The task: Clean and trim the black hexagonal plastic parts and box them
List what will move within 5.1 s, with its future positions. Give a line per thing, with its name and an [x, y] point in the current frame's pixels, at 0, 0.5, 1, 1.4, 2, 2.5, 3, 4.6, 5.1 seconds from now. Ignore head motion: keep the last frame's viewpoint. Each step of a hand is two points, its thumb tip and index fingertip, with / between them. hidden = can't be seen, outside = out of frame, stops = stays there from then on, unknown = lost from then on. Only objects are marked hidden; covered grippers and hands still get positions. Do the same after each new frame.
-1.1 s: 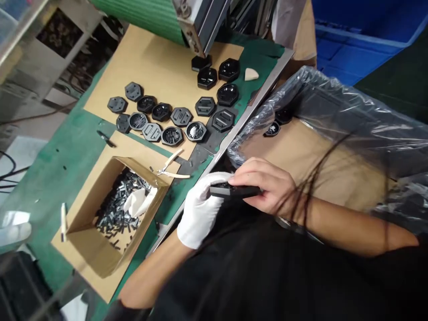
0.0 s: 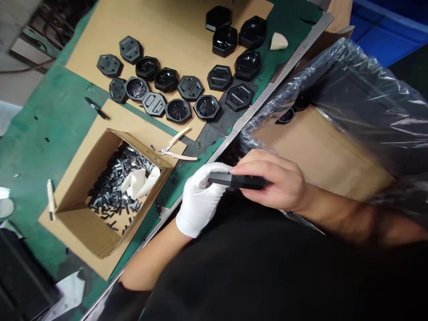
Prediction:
black hexagonal plastic part with round recess: [236, 181] [229, 175] [221, 175] [222, 177] [226, 183] [225, 168] [228, 168] hidden [272, 118]
left hand: [232, 174]/[230, 172] [230, 173]/[225, 175] [223, 170]/[218, 175] [218, 175]/[219, 177] [222, 177]/[224, 175] [197, 149]/[228, 150] [196, 153]/[226, 150] [202, 154]/[208, 155] [184, 163]/[196, 160]
right hand: [236, 183]/[229, 176] [236, 181]/[228, 175] [227, 179]/[215, 177] [223, 185]/[213, 164] [237, 191]/[222, 182] [237, 146]/[224, 157] [243, 140]/[224, 158] unknown

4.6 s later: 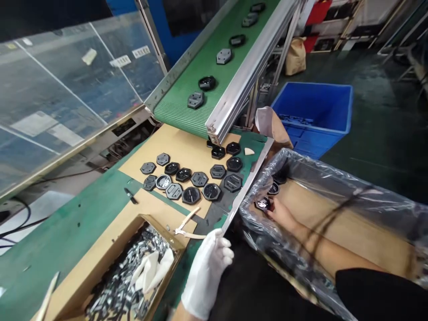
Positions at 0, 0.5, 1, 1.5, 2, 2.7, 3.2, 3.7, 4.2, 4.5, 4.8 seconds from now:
flat black hexagonal plastic part with grooves: [195, 100] [195, 100] [190, 103] [121, 301] outside outside outside outside outside outside outside
left hand: [216, 236]/[220, 234] [201, 243]/[210, 238] [148, 260]/[168, 252] [88, 302]/[116, 265] outside/[122, 287] outside/[118, 290] outside/[122, 297] outside/[127, 298] outside/[140, 314] outside/[136, 311] outside/[142, 311]

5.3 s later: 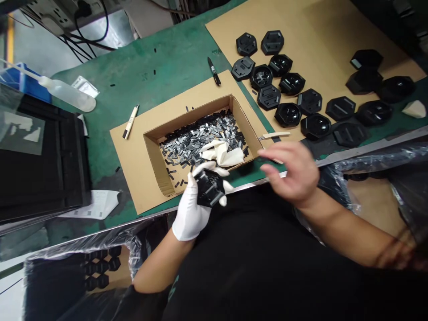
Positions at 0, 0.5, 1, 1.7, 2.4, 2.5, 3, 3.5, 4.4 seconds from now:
flat black hexagonal plastic part with grooves: [209, 187] [190, 175] [184, 174] [171, 176] [176, 174] [177, 174] [172, 175] [143, 158] [184, 185]
cream-handled cutting pliers: [269, 139] [274, 148] [238, 155] [195, 177] [200, 174] [201, 174] [205, 171] [272, 135] [277, 140]
white wiping cloth: [221, 154] [221, 154] [221, 154] [221, 154] [221, 154] [221, 154] [221, 154] [221, 154] [182, 163]
left hand: [194, 171]/[213, 167] [162, 161]/[186, 157] [150, 163]/[179, 153] [140, 171]/[163, 159] [144, 169]/[167, 156] [147, 169]/[169, 157] [138, 165]/[167, 158] [152, 148]/[157, 145] [156, 154]/[184, 149]
right hand: [259, 166]/[253, 153] [269, 160]/[276, 143] [229, 186]/[230, 149] [195, 193]/[181, 160] [197, 188]/[185, 155] [200, 186]/[185, 155] [197, 182]/[192, 163] [246, 144]/[245, 124] [186, 175]/[175, 180]

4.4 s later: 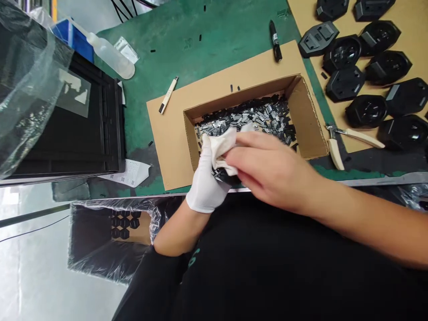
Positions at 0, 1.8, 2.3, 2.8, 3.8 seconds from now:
flat black hexagonal plastic part with grooves: [226, 173] [251, 172] [256, 168] stops
white wiping cloth: [225, 148] [279, 137] stops
right hand: [238, 164]/[222, 167] [238, 204]/[230, 152] [259, 177]/[243, 153] [262, 182]/[247, 159] [270, 186]/[239, 138]

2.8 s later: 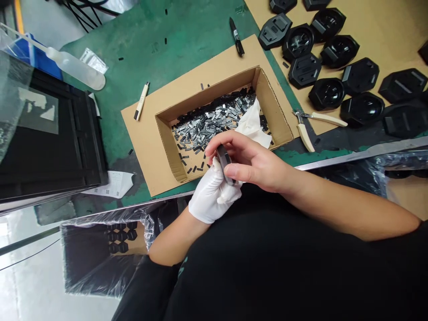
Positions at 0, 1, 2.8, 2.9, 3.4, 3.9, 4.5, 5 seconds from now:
flat black hexagonal plastic part with grooves: [225, 165] [226, 163] [241, 191] [240, 195] [238, 193] [250, 195] [258, 203] [245, 195]
left hand: [229, 157]/[221, 166] [219, 162]/[228, 163] [232, 212]/[241, 175] [228, 198]/[238, 177] [252, 190]/[242, 180] [260, 186]/[248, 178] unknown
right hand: [219, 175]/[208, 155] [233, 178]/[202, 136] unknown

